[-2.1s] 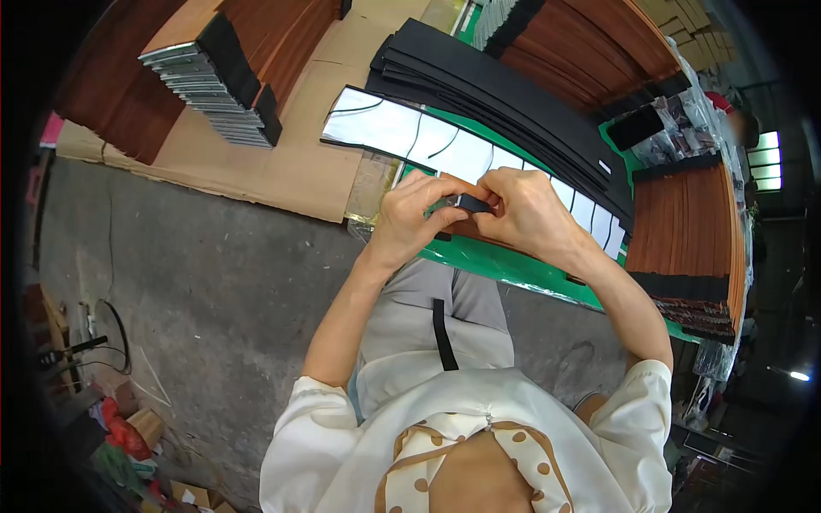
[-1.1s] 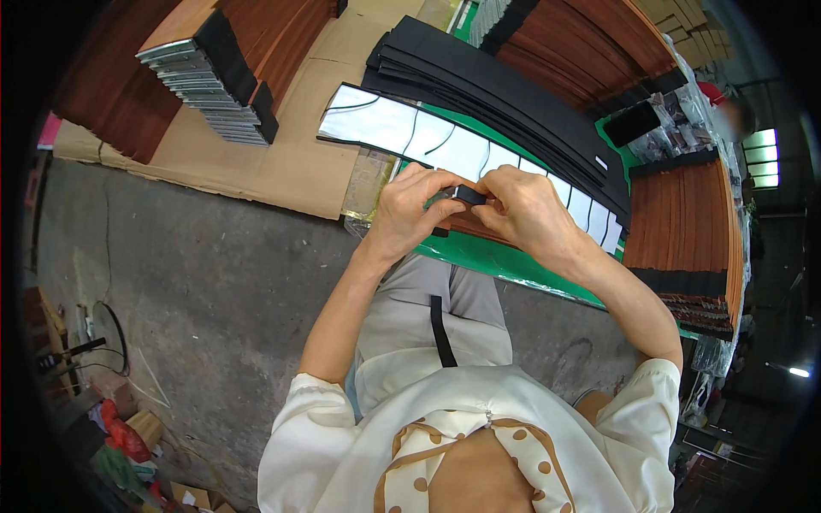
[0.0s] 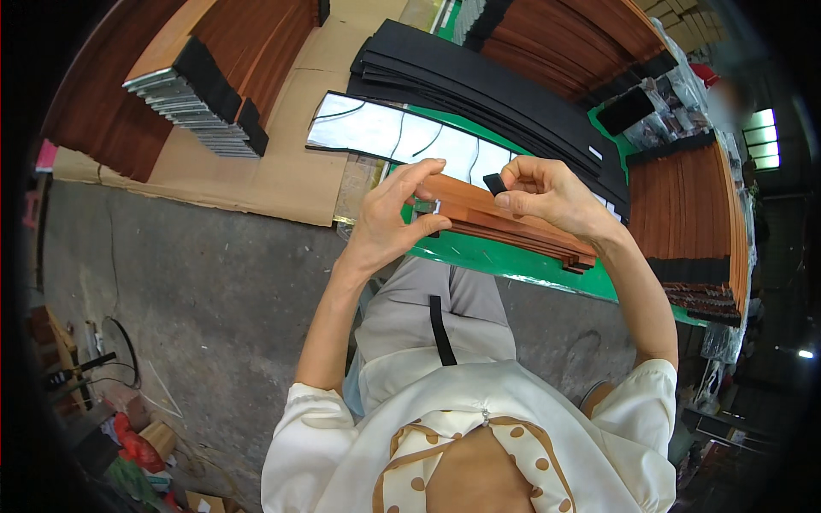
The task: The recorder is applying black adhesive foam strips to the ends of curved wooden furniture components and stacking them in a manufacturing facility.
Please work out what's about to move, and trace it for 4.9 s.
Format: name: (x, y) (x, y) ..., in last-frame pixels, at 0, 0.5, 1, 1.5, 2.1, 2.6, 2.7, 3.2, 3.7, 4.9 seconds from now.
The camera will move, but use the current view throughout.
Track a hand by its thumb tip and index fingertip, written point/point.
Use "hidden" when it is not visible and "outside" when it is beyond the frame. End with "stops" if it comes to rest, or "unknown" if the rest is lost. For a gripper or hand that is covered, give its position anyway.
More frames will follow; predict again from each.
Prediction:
small black foam strip: (495, 185) (502, 202) (496, 245) (478, 249) (471, 260) (470, 198) (465, 197) (456, 197) (454, 196) (440, 194)
bundle of curved wooden pieces: (503, 223) (502, 224) (519, 221) (519, 221) (519, 221) (481, 219) (477, 217) (475, 216) hidden (528, 229)
left hand: (453, 219)/(444, 177) (456, 215)/(446, 179) (478, 251)/(482, 241) (464, 238)/(462, 239) (439, 250)/(439, 241) (443, 209)/(440, 178) (441, 208)/(439, 181) (446, 207)/(437, 185) unknown
right hand: (496, 202)/(510, 199) (505, 208)/(510, 212) (512, 260)/(508, 239) (509, 267)/(508, 250) (491, 266)/(488, 252) (482, 210)/(480, 188) (477, 208)/(475, 187) (471, 210)/(468, 190) (469, 211)/(466, 191) (480, 207)/(478, 190)

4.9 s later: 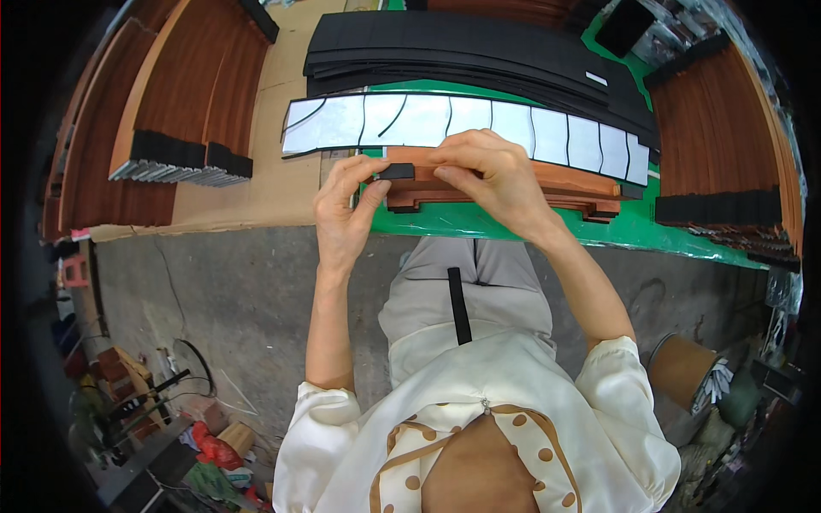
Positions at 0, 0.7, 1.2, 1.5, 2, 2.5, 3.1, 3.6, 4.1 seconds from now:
small black foam strip: (398, 171) (393, 174) (394, 171) (398, 171) (392, 170) (386, 171) (377, 174) (396, 183) hidden
bundle of curved wooden pieces: (503, 186) (523, 183) stops
left hand: (386, 184)/(383, 163) (381, 184)/(377, 165) (387, 181)/(381, 161) (386, 179)/(384, 160) (385, 181)/(387, 158) (362, 189)/(381, 162) (392, 168)/(385, 169) (402, 188)/(382, 176) (391, 195)/(373, 165)
right hand: (441, 174)/(433, 157) (408, 185)/(410, 163) (411, 183)/(411, 163) (418, 186)/(413, 156) (419, 189)/(407, 164) (599, 176)/(612, 157) (623, 174)/(621, 160) (632, 187)/(622, 197) (633, 210)/(632, 199)

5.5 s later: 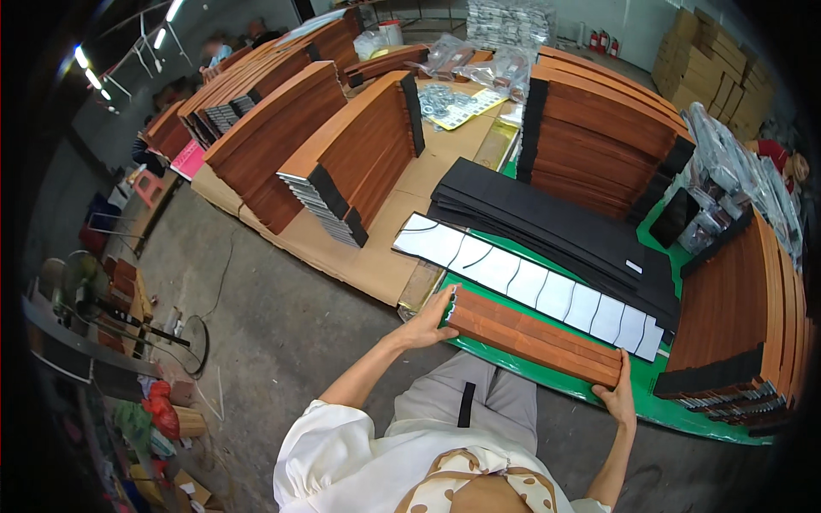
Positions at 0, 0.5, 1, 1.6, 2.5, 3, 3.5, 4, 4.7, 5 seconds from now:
bundle of curved wooden pieces: (536, 339) (536, 338) (534, 324) (321, 109) (324, 103) (327, 109) (336, 110) (341, 98) stops
single curved wooden piece: (267, 103) (267, 103) (267, 103) (267, 103) (267, 103) (267, 103) (267, 103) (261, 103) (244, 57) (364, 149)
left hand: (456, 334)/(460, 283) (450, 340)/(452, 292) (429, 343)/(423, 278) (238, 181)/(241, 182) (271, 154)/(260, 164) (279, 148)/(263, 161) (279, 152)/(269, 162) (225, 162)/(215, 142) (227, 111)/(223, 103) (337, 225)/(373, 220)
right hand: (593, 392)/(621, 350) (595, 387)/(623, 346) (630, 378)/(651, 328) (439, 43)/(437, 57) (397, 50)/(398, 63) (410, 49)/(411, 66) (415, 48)/(414, 67) (470, 77)/(466, 76) (560, 202)/(550, 198) (495, 257)/(491, 231)

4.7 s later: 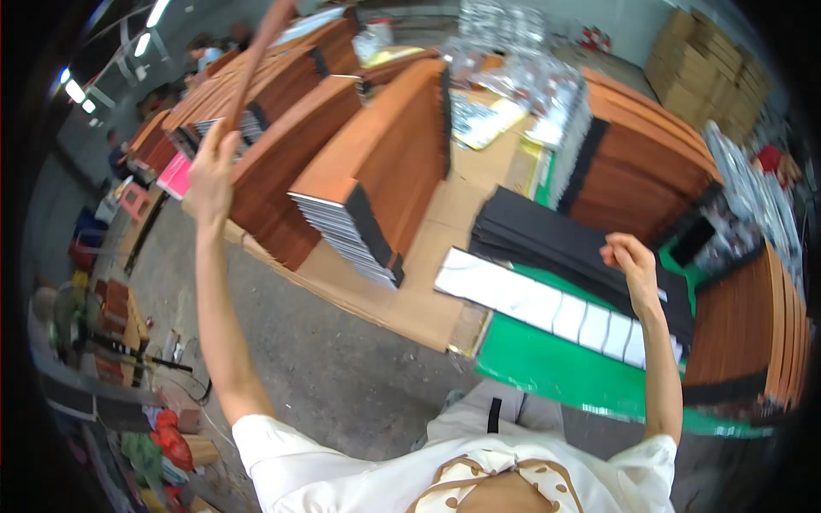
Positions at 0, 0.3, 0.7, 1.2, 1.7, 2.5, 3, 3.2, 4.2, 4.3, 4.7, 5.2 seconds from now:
single curved wooden piece: (253, 62) (473, 223) (590, 362) (589, 374) (599, 380) stops
white backing sheets with black lines: (554, 310) (554, 310) (554, 310) (554, 310) (582, 322) (600, 317) (583, 325) (581, 323) (501, 271) stops
black foam sheet with white gap: (577, 244) (577, 244) (577, 244) (577, 244) (577, 244) (577, 244) (577, 244) (577, 244) (572, 245) (576, 246) (574, 315) (580, 333)
left hand: (234, 134)/(226, 122) (441, 317)/(461, 291) (547, 384)/(547, 370) (527, 356)/(530, 342) (492, 322)/(512, 302) (503, 298)/(514, 293) (498, 313)/(517, 304) (496, 309)/(514, 294) (479, 204)/(478, 187) (477, 202)/(471, 184) (459, 271)/(458, 261) (472, 294)/(471, 279)
right hand: (615, 246)/(605, 240) (586, 325)/(573, 291) (603, 388)/(606, 370) (597, 384)/(601, 371) (647, 362)/(641, 344) (673, 361)/(673, 352) (650, 375)/(648, 367) (651, 373)/(650, 365) (664, 294)/(667, 292) (667, 292)/(667, 291) (665, 355)/(662, 359) (663, 372)/(663, 373)

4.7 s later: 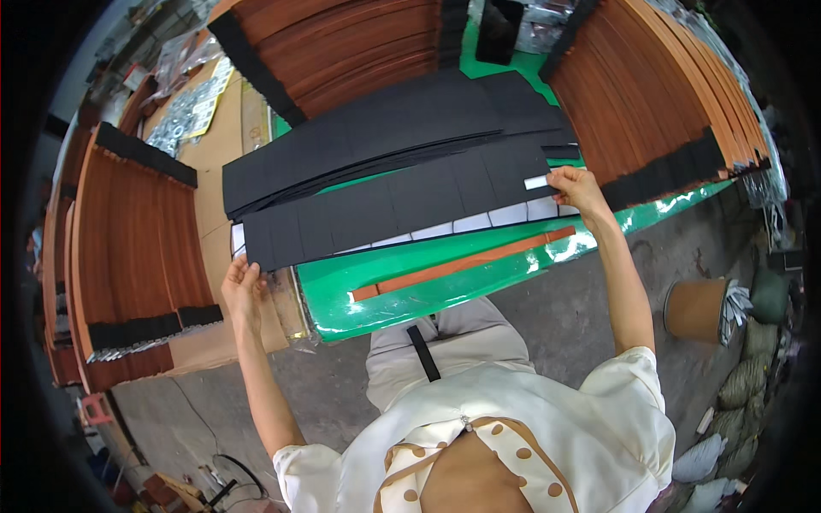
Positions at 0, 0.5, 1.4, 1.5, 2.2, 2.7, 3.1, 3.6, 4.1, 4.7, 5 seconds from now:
black foam sheet with white gap: (400, 205) (424, 218) (429, 218) (429, 218) (429, 218) (429, 218) (423, 219) (414, 215) (418, 219) (424, 220) (423, 210)
stack of black foam sheets: (385, 139) (385, 139) (402, 130) (401, 128) (404, 130) (413, 138) (316, 98) (280, 117) (272, 131) (379, 140) (367, 142)
left hand: (254, 264)/(249, 255) (280, 273)/(271, 260) (327, 193)/(322, 117) (326, 189)/(321, 116) (305, 185)/(296, 115) (281, 191)/(288, 146) (206, 212)/(197, 178) (173, 233)/(157, 198) (197, 204)/(185, 168) (368, 202)/(376, 190) (344, 193)/(354, 172)
right hand: (546, 176)/(546, 183) (562, 191)/(564, 191) (467, 87)/(480, 90) (459, 86)/(477, 90) (493, 128)/(484, 97) (514, 128)/(513, 100) (497, 220)/(479, 170) (476, 234)/(446, 177) (479, 200)/(471, 182) (518, 164)/(509, 162) (494, 163)/(485, 163)

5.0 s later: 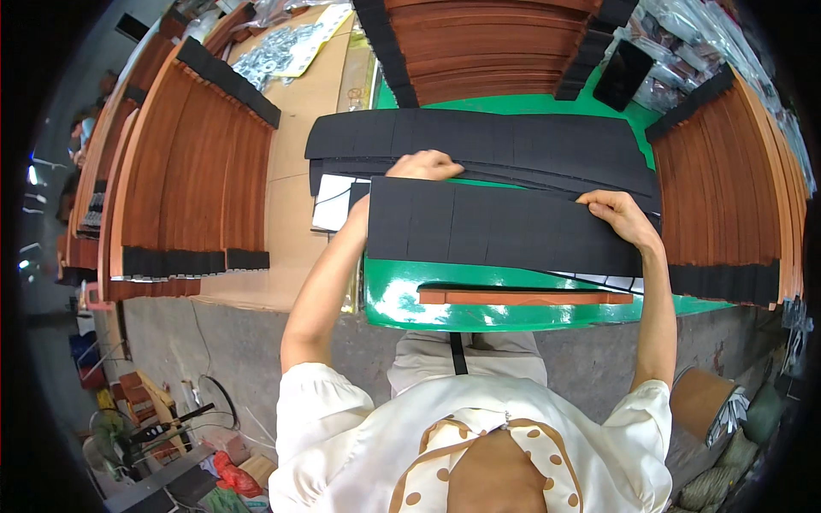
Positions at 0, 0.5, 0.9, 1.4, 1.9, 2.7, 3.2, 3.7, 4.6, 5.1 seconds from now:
stack of black foam sheets: (477, 144) (493, 144) (510, 147) (511, 154) (510, 155) (471, 152) (461, 155) stops
left hand: (441, 186)/(456, 169) (312, 168)/(301, 160) (318, 145)/(307, 140) (311, 169)/(301, 158) (422, 258)/(433, 187) (313, 161)/(312, 159) (314, 185)/(312, 173) (334, 183)/(329, 179) (332, 172)/(329, 162) (324, 164)/(334, 160)
right hand: (588, 208)/(579, 204) (562, 191)/(559, 181) (643, 180)/(652, 177) (652, 192)/(655, 187) (615, 212)/(615, 204) (525, 189)/(522, 162) (444, 159)/(437, 147) (357, 164)/(351, 157) (333, 159)/(352, 171) (330, 169)/(355, 172)

